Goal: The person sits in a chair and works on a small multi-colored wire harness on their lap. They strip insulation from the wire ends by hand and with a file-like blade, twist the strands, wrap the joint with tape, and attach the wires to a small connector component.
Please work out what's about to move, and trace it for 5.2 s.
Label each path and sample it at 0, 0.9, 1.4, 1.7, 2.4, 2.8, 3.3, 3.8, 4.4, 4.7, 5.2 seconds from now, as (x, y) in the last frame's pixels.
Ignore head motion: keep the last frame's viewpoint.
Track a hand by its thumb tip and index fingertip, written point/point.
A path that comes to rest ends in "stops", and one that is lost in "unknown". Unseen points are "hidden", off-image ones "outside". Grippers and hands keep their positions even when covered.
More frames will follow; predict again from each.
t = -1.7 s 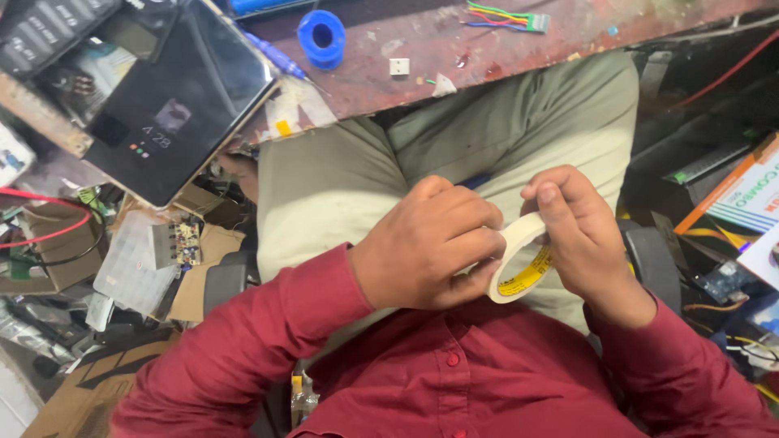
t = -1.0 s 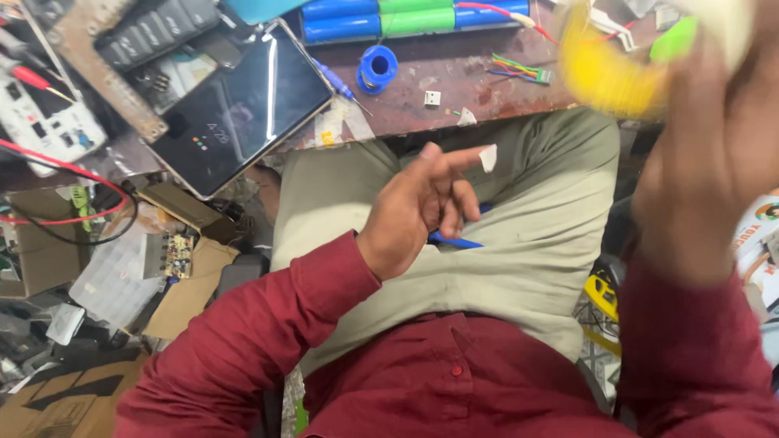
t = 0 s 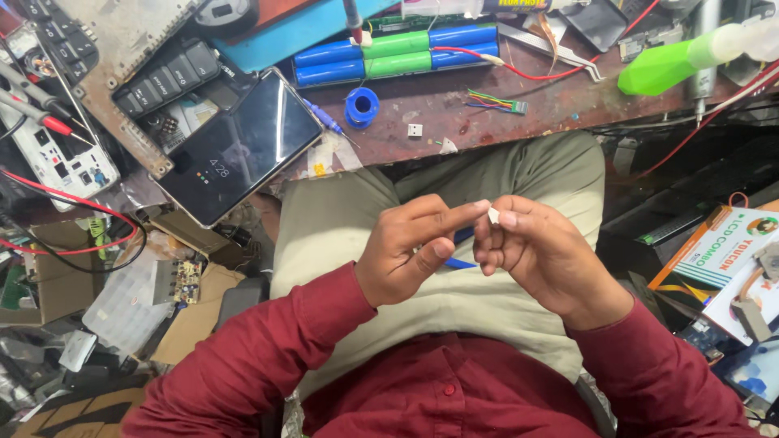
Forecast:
small piece of white tape: (493, 215) (479, 238) (475, 231) (474, 234) (449, 217) (454, 213) (455, 202) (470, 218) (475, 219) (461, 229) (466, 218)
small scrap of white tape: hidden hidden hidden hidden (511, 190) (524, 146) stops
left hand: (453, 246)/(480, 203) (451, 242)/(463, 220) (471, 243)/(469, 234) (466, 244)/(464, 237) (440, 223)/(440, 220) (448, 222)/(446, 222) (451, 208)/(453, 211) (461, 224)/(452, 227) (459, 226)/(453, 215) (457, 230)/(454, 220) (449, 212)/(455, 210)
right hand: (509, 208)/(492, 222) (494, 234)/(483, 246) (490, 237)/(484, 239) (485, 245)/(481, 242) (524, 199)/(516, 201) (540, 145)/(533, 158) (492, 201)/(494, 199) (476, 227)/(473, 223) (478, 223)/(481, 224) (461, 237)/(465, 230) (470, 231)/(464, 222)

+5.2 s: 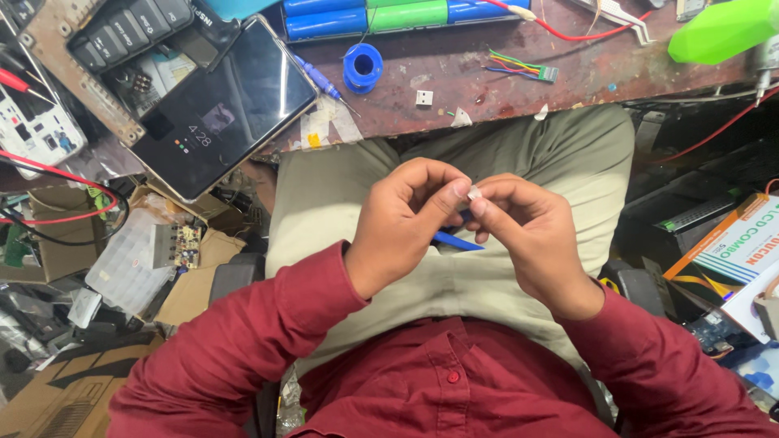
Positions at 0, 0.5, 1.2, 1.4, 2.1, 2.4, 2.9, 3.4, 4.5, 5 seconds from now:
small metal USB connector: (424, 97) (424, 97) (463, 173) (477, 199) hidden hidden hidden hidden (501, 230) (500, 231)
small piece of white tape: (473, 193) (474, 192) (489, 189) (492, 212) (484, 207) (484, 207) (483, 209) hidden hidden (532, 234)
left hand: (457, 187)/(462, 185) (456, 180)/(458, 173) (448, 163)/(451, 151) (459, 198)/(469, 183) (452, 207)/(471, 185) (454, 207)/(469, 187) (455, 206)/(473, 186) (455, 210)/(469, 193) (496, 247)/(506, 216) (506, 248)/(517, 219)
right hand: (478, 208)/(471, 198) (485, 198)/(477, 199) (501, 195)/(492, 197) (505, 215)/(502, 221) (496, 220)/(497, 217) (495, 220)/(496, 218) (494, 220)/(496, 219) (488, 221)/(489, 219) (522, 237)/(523, 241) (542, 243)/(539, 244)

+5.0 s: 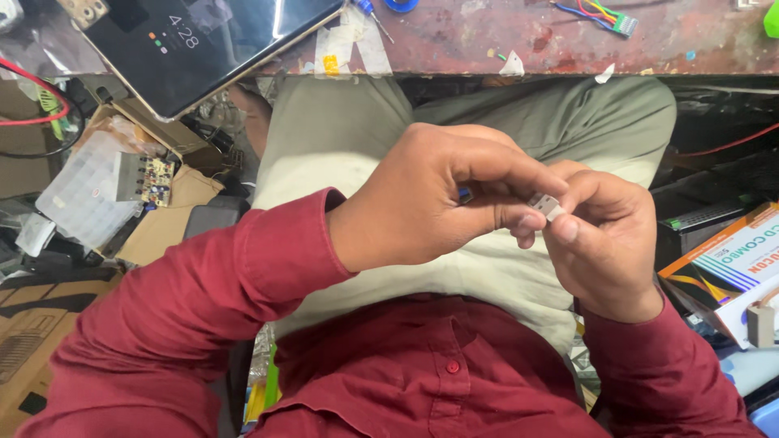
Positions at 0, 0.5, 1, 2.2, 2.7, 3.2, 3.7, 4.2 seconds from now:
small metal USB connector: (543, 203) (545, 203) (545, 199) (541, 197) (530, 174) (540, 185) (538, 222) (539, 227)
small piece of white tape: (555, 213) (559, 207) (558, 213) (554, 209) (575, 215) (577, 211) (581, 214) (565, 232)
left hand: (535, 224)/(555, 192) (537, 225)/(558, 190) (524, 211)/(562, 180) (533, 214)/(551, 182) (517, 179)/(530, 174) (520, 196)/(526, 187) (533, 244)/(532, 206) (535, 251)/(541, 211)
right hand: (566, 224)/(559, 225) (568, 219)/(562, 221) (577, 223)/(567, 225) (572, 219)/(561, 221) (593, 226)/(577, 227) (591, 227)/(582, 224) (590, 229)/(584, 229) (568, 238)/(570, 240)

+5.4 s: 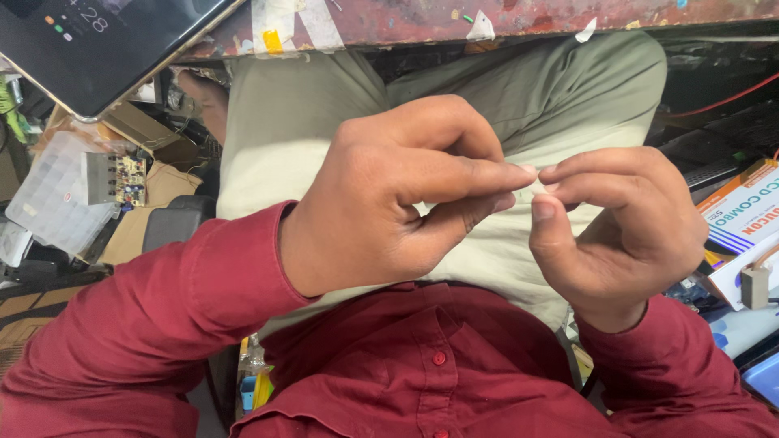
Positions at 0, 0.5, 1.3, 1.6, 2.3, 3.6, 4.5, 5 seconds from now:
small metal USB connector: hidden hidden (519, 203) (520, 206) (521, 199) (523, 206) (526, 228) (527, 238)
small piece of white tape: (543, 187) (539, 193) (527, 208) (527, 208) (527, 208) hidden hidden hidden
left hand: (505, 199)/(535, 177) (502, 206)/(534, 181) (497, 212)/(533, 186) (499, 214)/(535, 188) (501, 212)/(529, 184) (504, 219)/(531, 196) (490, 221)/(527, 201) (505, 225)/(529, 208)
right hand: (538, 185)/(560, 187) (533, 195)/(551, 192) (529, 206)/(542, 200) (530, 207)/(543, 200) (529, 205)/(540, 199) (528, 208)/(535, 199) (525, 213)/(534, 201) (523, 225)/(535, 213)

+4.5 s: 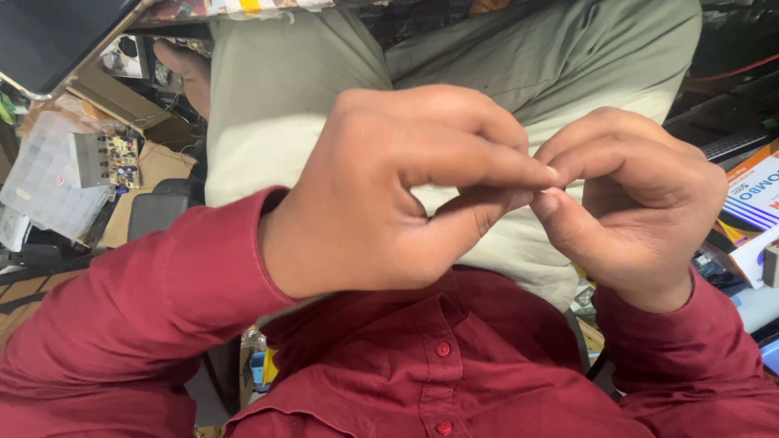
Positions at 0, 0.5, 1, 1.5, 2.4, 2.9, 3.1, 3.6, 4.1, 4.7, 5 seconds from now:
small metal USB connector: (539, 208) (539, 219) (536, 174) (540, 171) (502, 134) (510, 124) (497, 57) outside (292, 29) (396, 148) (446, 186)
flat metal tweezers: hidden hidden hidden hidden hidden hidden hidden hidden hidden (410, 131) (472, 175)
left hand: (500, 201)/(543, 178) (516, 205)/(544, 185) (514, 171)/(534, 147) (510, 185)/(530, 158) (499, 148)/(523, 116) (509, 137)/(522, 126) (483, 71)/(506, 56) (265, 10)/outside (273, 49)/(309, 23) (386, 162)/(422, 145) (440, 197)/(459, 182)
right hand: (537, 190)/(547, 177) (535, 204)/(547, 190) (563, 182)/(568, 171) (545, 172)/(540, 168) (512, 151)/(514, 136) (521, 134)/(523, 126) (559, 96)/(544, 64) unknown

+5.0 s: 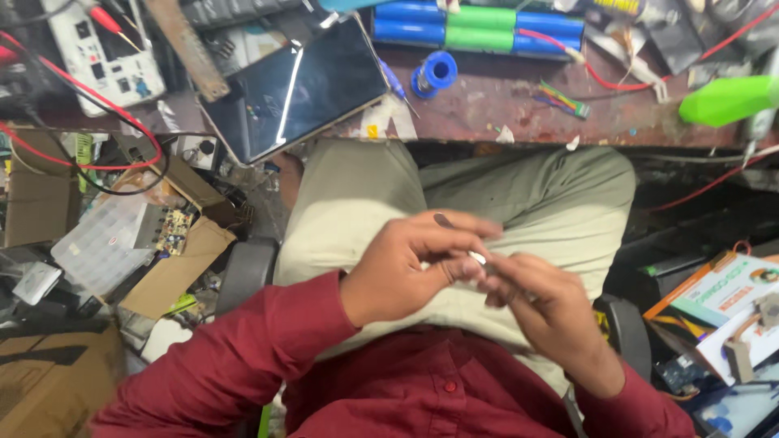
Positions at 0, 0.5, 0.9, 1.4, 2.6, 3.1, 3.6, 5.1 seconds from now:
small metal USB connector: (476, 258) (459, 252) (462, 260) (473, 272) (472, 281) (476, 264) (506, 287) (511, 296)
flat metal tweezers: (489, 260) (514, 275) (508, 277) (508, 284) (502, 287) (595, 260) (577, 296) (592, 274)
left hand: (472, 265)/(485, 256) (456, 259)/(465, 243) (463, 266)/(473, 249) (470, 279)/(479, 263) (472, 287)/(477, 272) (477, 274)/(478, 259) (497, 299)/(506, 284) (487, 298)/(482, 292)
right hand: (497, 282)/(490, 258) (548, 281)/(551, 263) (538, 279)/(541, 262) (526, 284)/(530, 268) (512, 295)/(512, 273) (562, 279)/(561, 273) (518, 298)/(522, 284) (526, 310)/(522, 299)

